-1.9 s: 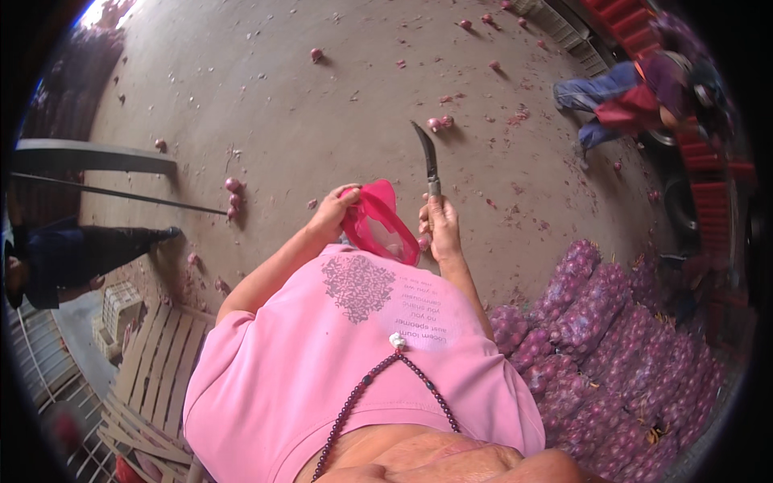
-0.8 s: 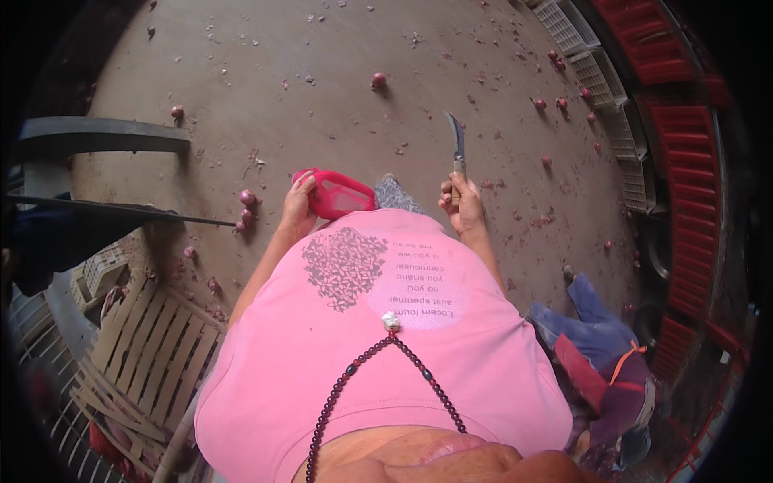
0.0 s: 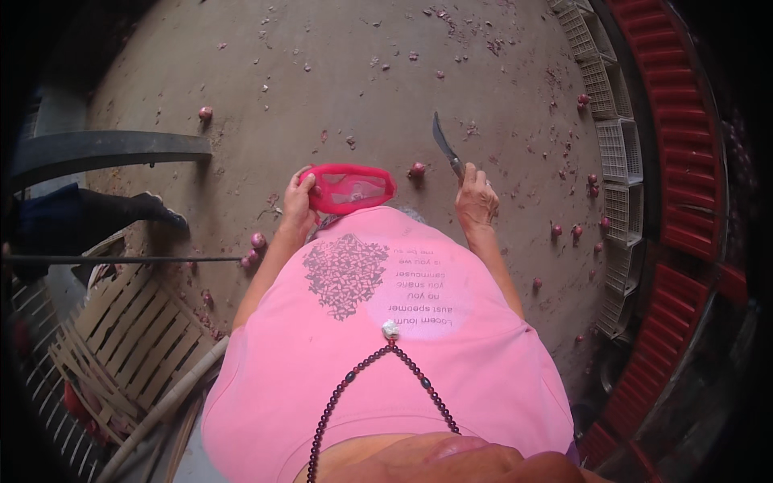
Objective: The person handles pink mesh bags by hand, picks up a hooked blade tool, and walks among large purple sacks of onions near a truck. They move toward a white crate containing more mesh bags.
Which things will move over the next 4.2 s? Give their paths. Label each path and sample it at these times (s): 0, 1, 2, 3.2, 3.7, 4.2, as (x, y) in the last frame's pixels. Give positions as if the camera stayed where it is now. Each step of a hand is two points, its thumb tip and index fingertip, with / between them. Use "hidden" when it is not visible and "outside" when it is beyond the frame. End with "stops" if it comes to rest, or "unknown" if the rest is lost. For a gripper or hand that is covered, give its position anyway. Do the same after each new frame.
pink mesh bag with rolled rim: (350, 188) outside outside hidden hidden hidden
hooked blade knife: (453, 156) outside outside hidden hidden hidden
left hand: (312, 176)/(311, 168) outside outside unknown
right hand: (469, 180)/(471, 172) outside outside unknown

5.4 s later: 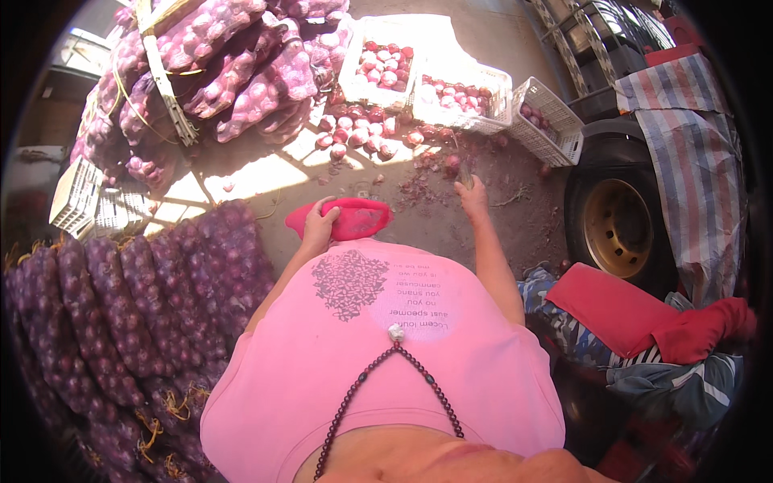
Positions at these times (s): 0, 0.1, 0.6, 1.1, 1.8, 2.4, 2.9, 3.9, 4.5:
pink mesh bag with rolled rim: (350, 220) (352, 201) (380, 67) (489, 8) outside outside outside outside hidden
hooked blade knife: (464, 169) (466, 163) (499, 127) (523, 102) (522, 17) outside outside outside outside
left hand: (337, 208)/(335, 198) (342, 189)/(341, 179) (392, 53)/(387, 47) (484, 26)/(483, 19) outside outside outside outside unknown
right hand: (454, 189)/(463, 187) (455, 181)/(464, 179) (486, 217)/(493, 219) (514, 108)/(518, 110) (518, 22)/(522, 24) outside outside outside outside

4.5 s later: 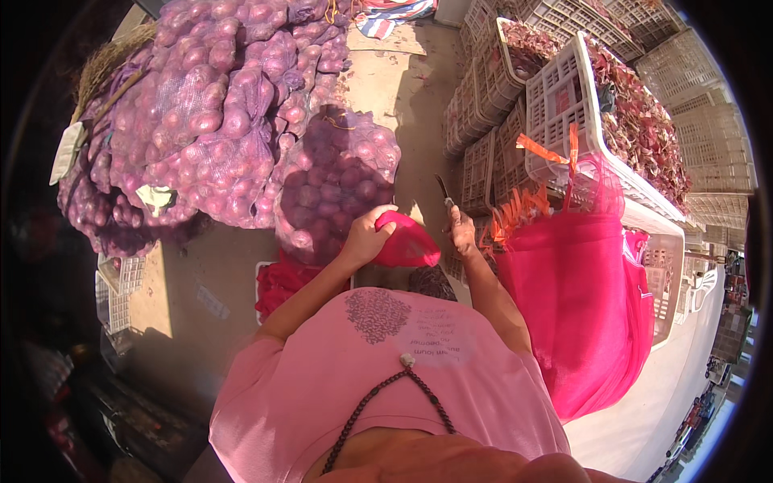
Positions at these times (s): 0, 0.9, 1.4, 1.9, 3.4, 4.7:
pink mesh bag with rolled rim: (403, 242) (370, 9) outside outside outside (312, 141)
hooked blade knife: (448, 200) (436, 36) outside outside hidden hidden
left hand: (393, 226)/(393, 209) (392, 4)/outside outside outside outside (370, 202)/(367, 210)
right hand: (451, 207)/(447, 218) (439, 43)/(436, 42) outside outside outside (241, 101)/(257, 112)

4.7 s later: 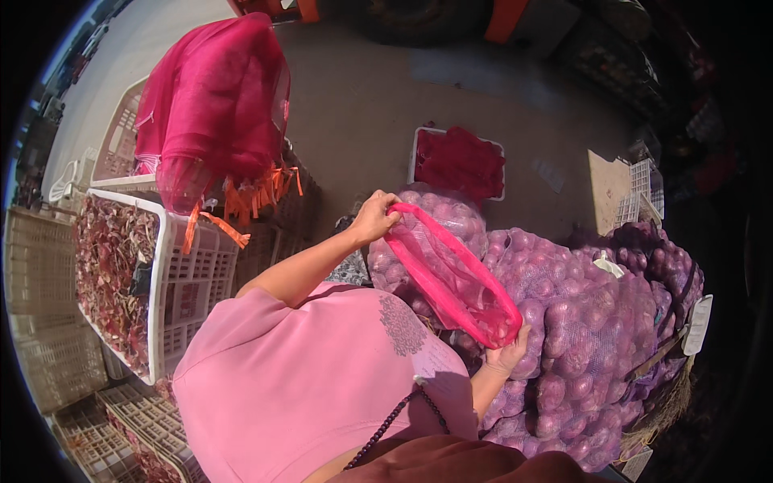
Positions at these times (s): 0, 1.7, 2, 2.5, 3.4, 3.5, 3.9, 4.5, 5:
pink mesh bag with rolled rim: (453, 273) (438, 7) (462, 4) (455, 4) outside outside outside outside outside
left hand: (396, 213)/(398, 208) outside outside outside outside outside outside outside outside
right hand: (528, 318)/(511, 308) (492, 23)/(492, 21) (486, 16)/(483, 17) (480, 18)/(484, 19) (432, 17)/(434, 18) (438, 20)/(441, 20) outside outside (427, 14)/(430, 17)

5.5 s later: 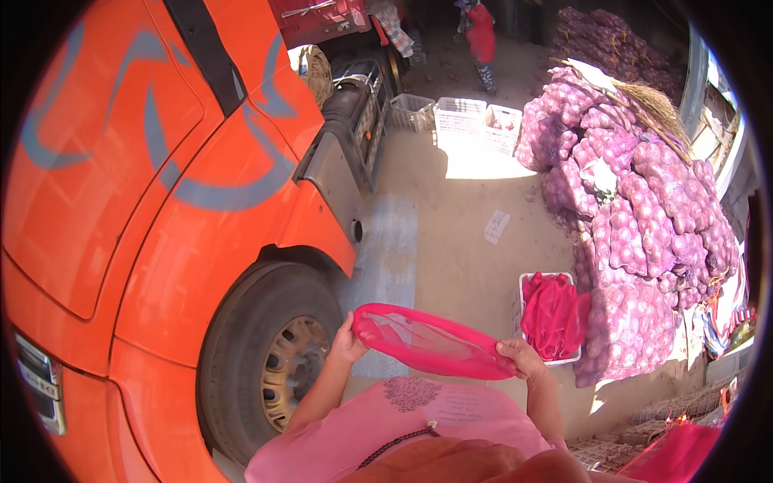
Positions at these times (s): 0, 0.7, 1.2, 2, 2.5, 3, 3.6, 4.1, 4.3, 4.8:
pink mesh bag with rolled rim: (432, 342) (438, 383) outside outside outside (368, 474) (395, 418) (421, 389) (404, 391) (443, 417)
left hand: (353, 312)/(368, 315) (392, 410)/(399, 415) outside outside outside outside (324, 417)/(324, 410) (328, 351)/(352, 346) (342, 343)/(353, 338) (389, 384)/(400, 382)
right hand: (500, 346)/(496, 351) (492, 320)/(489, 321) (364, 448)/(358, 444) (311, 458)/(309, 450) (341, 474)/(342, 472) (384, 396)/(376, 396) (464, 390)/(456, 383) (498, 391)/(490, 396) (472, 412)/(467, 411) (529, 425)/(529, 420)

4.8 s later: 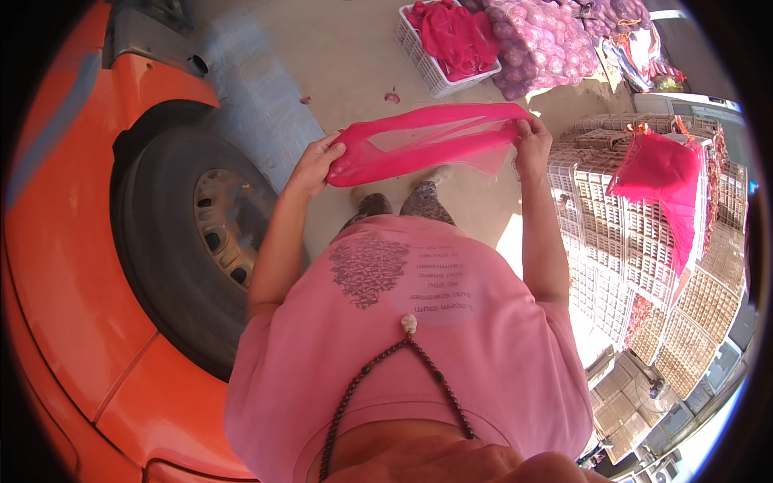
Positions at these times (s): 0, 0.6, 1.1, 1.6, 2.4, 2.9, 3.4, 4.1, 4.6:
pink mesh bag with rolled rim: (425, 144) (457, 120) (512, 99) (484, 12) hidden hidden hidden hidden hidden
flat pink mesh bag with orange drawstring: hidden hidden hidden hidden (674, 185) (674, 185) (674, 185) (668, 179) (663, 75)
left hand: (342, 144)/(352, 136) (365, 78)/(365, 73) (430, 50)/(450, 56) outside (448, 51)/(452, 54) (454, 90)/(457, 91) (429, 92)/(433, 94) (369, 115)/(372, 114) (452, 105)/(460, 87)
right hand: (520, 117)/(515, 113) (528, 141)/(526, 132) (572, 114)/(564, 111) (518, 59)/(523, 54) (673, 173)/(677, 174) (673, 184)/(679, 179) (590, 182)/(596, 175) (599, 156)/(600, 157) (459, 113)/(453, 98)

